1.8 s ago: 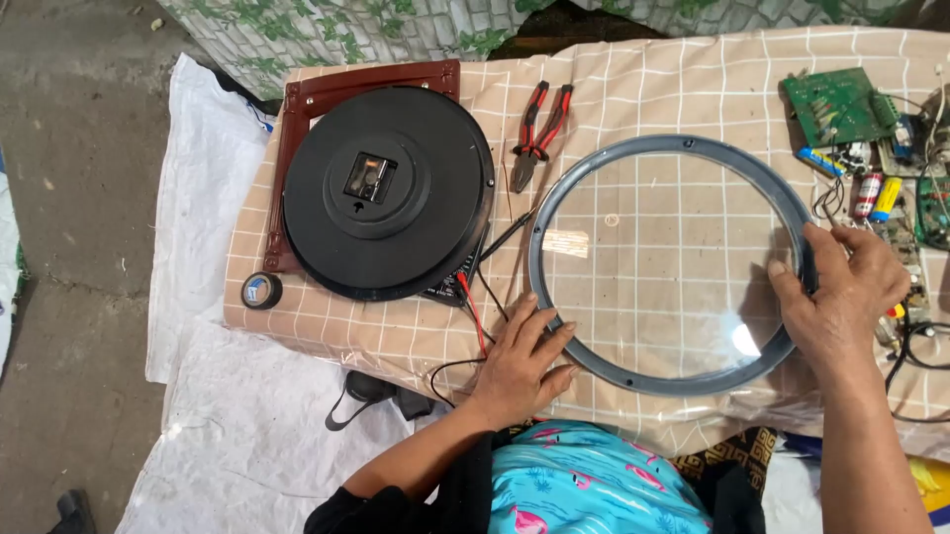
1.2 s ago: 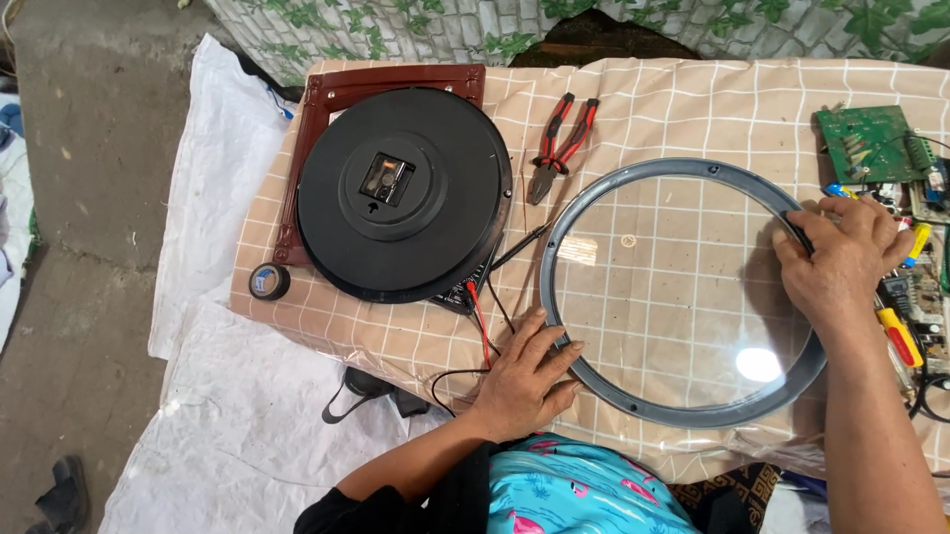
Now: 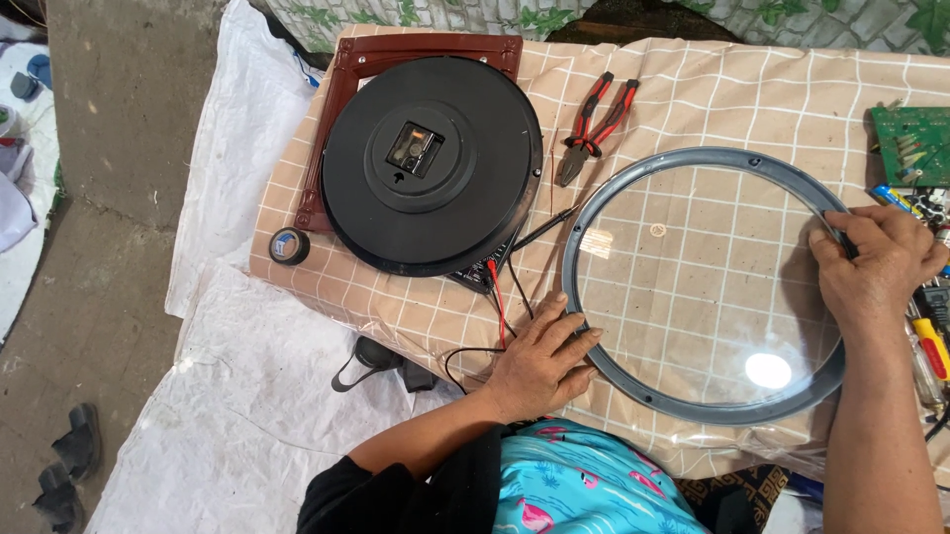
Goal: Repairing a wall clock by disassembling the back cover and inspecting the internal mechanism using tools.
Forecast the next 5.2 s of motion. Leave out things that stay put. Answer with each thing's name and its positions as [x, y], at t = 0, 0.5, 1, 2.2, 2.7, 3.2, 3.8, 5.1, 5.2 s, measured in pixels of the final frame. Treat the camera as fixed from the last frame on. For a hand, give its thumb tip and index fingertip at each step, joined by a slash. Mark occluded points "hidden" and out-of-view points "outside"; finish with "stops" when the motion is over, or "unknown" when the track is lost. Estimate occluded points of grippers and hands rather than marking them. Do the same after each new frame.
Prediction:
left hand: [591, 367]/[598, 331] [592, 367]/[598, 331] [593, 368]/[598, 331] [597, 373]/[601, 338] [597, 375]/[600, 338] [597, 376]/[598, 340] [597, 373]/[596, 337] [348, 253]/[342, 245] [354, 248]/[351, 241]
right hand: [816, 232]/[833, 213] [814, 232]/[833, 214] [814, 234]/[833, 216] [825, 228]/[836, 214] [888, 330]/[903, 306] [817, 387]/[838, 372] [786, 382]/[836, 363] [796, 379]/[844, 358] [795, 380]/[845, 359]

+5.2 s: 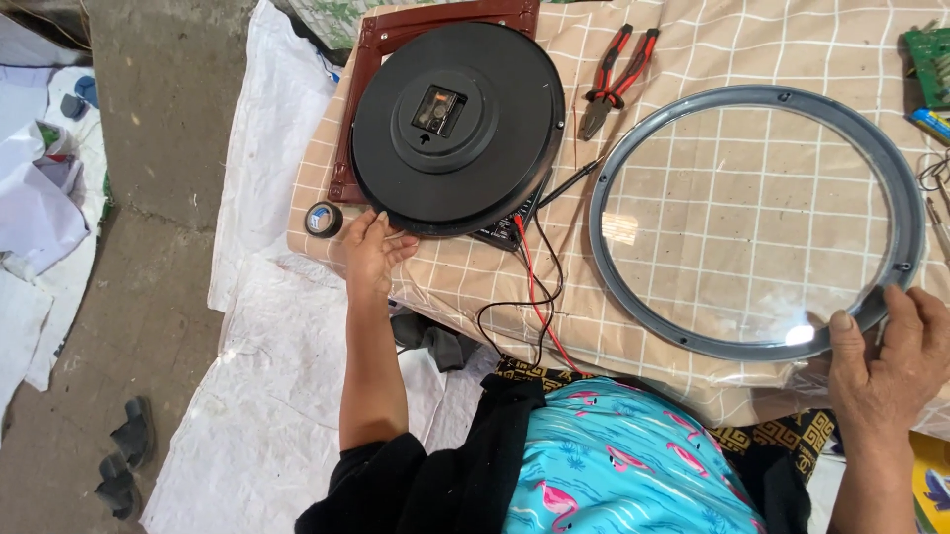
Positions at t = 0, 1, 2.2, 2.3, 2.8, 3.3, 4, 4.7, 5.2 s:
round black clock body: [456, 129] [452, 133] [434, 157] [438, 156] [542, 182] [701, 181] [751, 202] [723, 208] [719, 206]
left hand: [384, 214]/[381, 210] [377, 218]/[379, 211] [333, 211]/[339, 196] [336, 212]/[340, 201] [396, 201]/[424, 182] [535, 214]/[524, 208] [586, 245]/[585, 233] [547, 206]/[558, 195] [545, 206]/[568, 201]
right hand: [841, 314]/[894, 288] [856, 322]/[919, 293] [865, 316]/[934, 293] [868, 312]/[941, 279] [749, 253]/[745, 208] [876, 232]/[892, 175] [941, 233]/outside [902, 236]/[922, 170] [907, 243]/[923, 209]

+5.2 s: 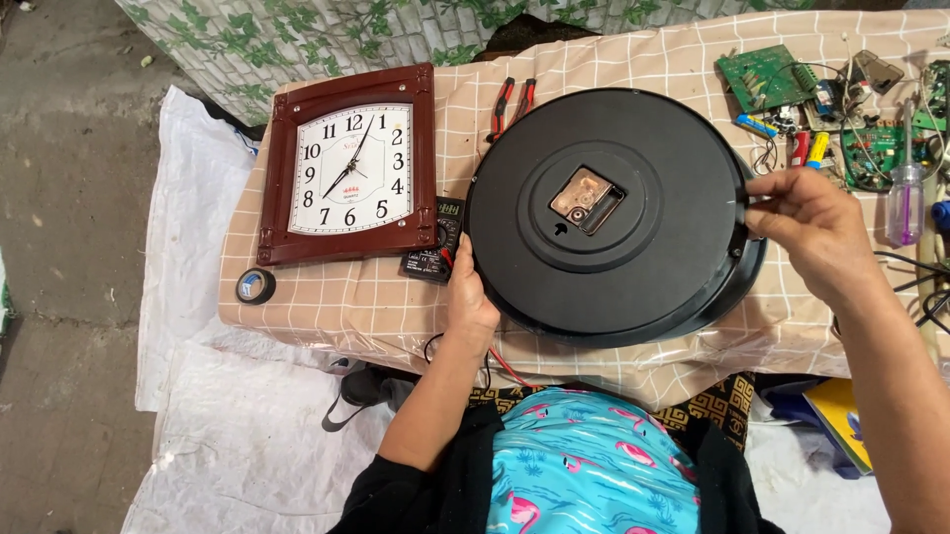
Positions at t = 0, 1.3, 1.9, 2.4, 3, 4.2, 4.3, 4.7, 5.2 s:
left hand: [464, 235]/[485, 228] [461, 240]/[462, 226] [459, 231]/[473, 216] [462, 232]/[464, 219] [459, 225]/[467, 213] [480, 229]/[482, 218] [480, 227]/[483, 216] [481, 227]/[483, 217] [479, 222]/[492, 215]
right hand: [747, 218]/[750, 189] [740, 256]/[736, 237] [736, 265]/[737, 211] [734, 267]/[733, 221] [734, 261]/[729, 244] [739, 264]/[748, 269] [738, 263]/[754, 270] [743, 264]/[744, 254] [765, 243]/[761, 231]

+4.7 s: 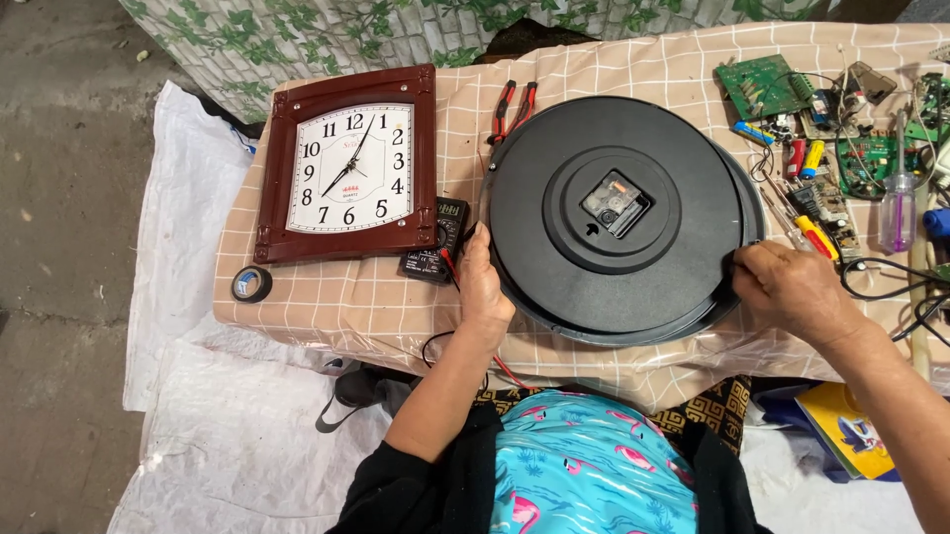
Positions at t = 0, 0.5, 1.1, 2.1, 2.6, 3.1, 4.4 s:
round black clock body: [615, 217] [620, 213] [641, 190] [643, 217] [643, 219] stops
left hand: [483, 230]/[484, 219] [481, 224]/[493, 217] [493, 212]/[490, 201] [515, 244]/[517, 251] [516, 247]/[513, 255] stops
right hand: [741, 270]/[743, 259] [764, 248]/[760, 237] [785, 216]/[793, 203] [772, 232]/[776, 208] stops

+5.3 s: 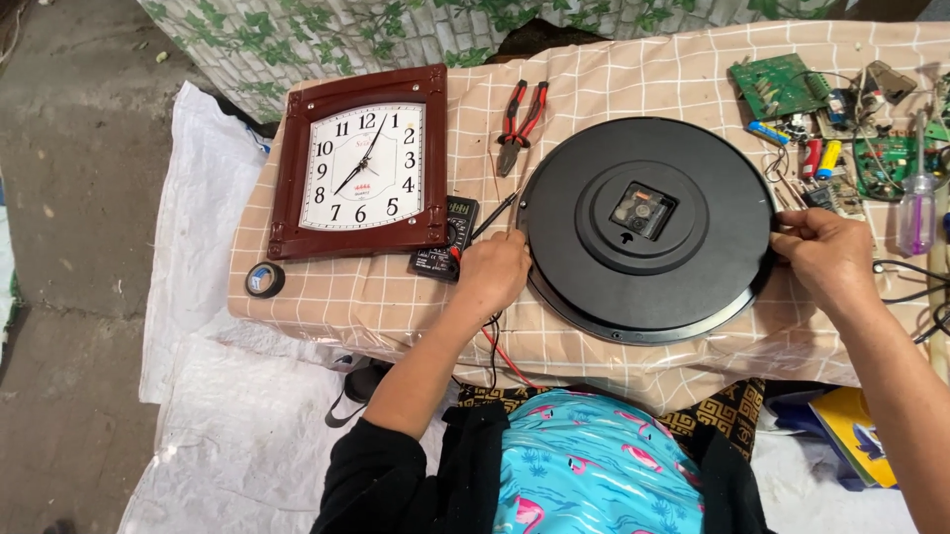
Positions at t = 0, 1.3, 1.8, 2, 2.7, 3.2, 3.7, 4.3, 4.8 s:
thin screwdriver with clear handle: [791, 191] [791, 191] [791, 191] [791, 191] [791, 191] [791, 191] [791, 191] [791, 191] [843, 191]
left hand: [523, 249]/[517, 254] [586, 276]/[564, 234] [677, 338]/[696, 268] [674, 335]/[698, 268] [709, 271]/[690, 231] [747, 263]/[758, 206] stops
right hand: [773, 238]/[773, 220] [769, 239]/[775, 221] [775, 243]/[777, 220] [774, 239]/[778, 215] [771, 241]/[776, 221] [771, 237]/[774, 218] [895, 255]/[912, 229] [829, 287]/[852, 275] [853, 266]/[865, 268]

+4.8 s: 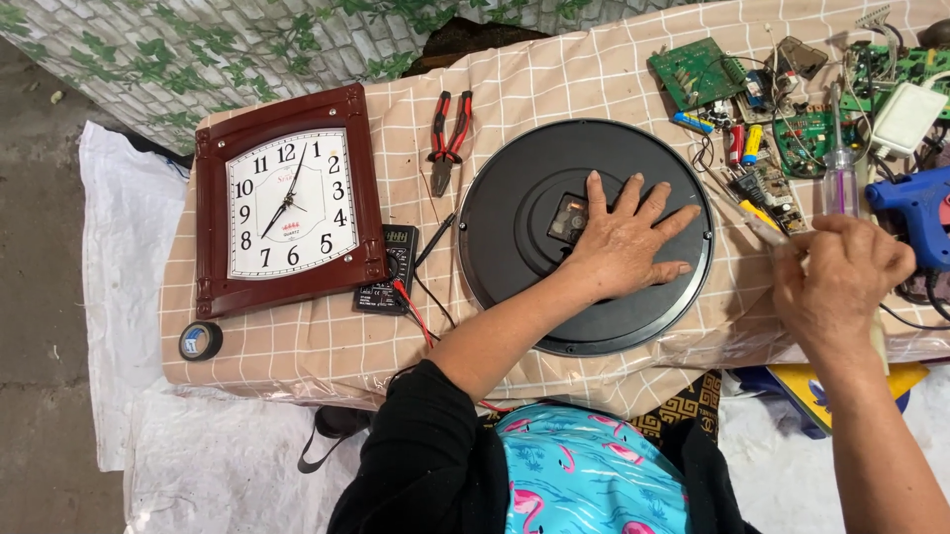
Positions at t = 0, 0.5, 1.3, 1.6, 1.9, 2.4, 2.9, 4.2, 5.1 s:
thin screwdriver with clear handle: [757, 227] [772, 213] [718, 228] [724, 230] [721, 229] [727, 242] [720, 249] [758, 259] [722, 265]
left hand: [686, 266]/[696, 206] [687, 268]/[693, 210] [690, 267]/[694, 209] [691, 267]/[695, 209] [691, 267]/[695, 208] [690, 269]/[706, 213] [690, 273]/[699, 233] [740, 241]/[745, 229] [694, 228]/[730, 214]
right hand: [790, 247]/[801, 248] [820, 221]/[817, 208] [789, 240]/[783, 232] [795, 245]/[790, 233] [794, 234]/[793, 250] [783, 248]/[780, 246] [764, 226]/[778, 239] [767, 212]/[788, 230] [749, 228]/[780, 229]

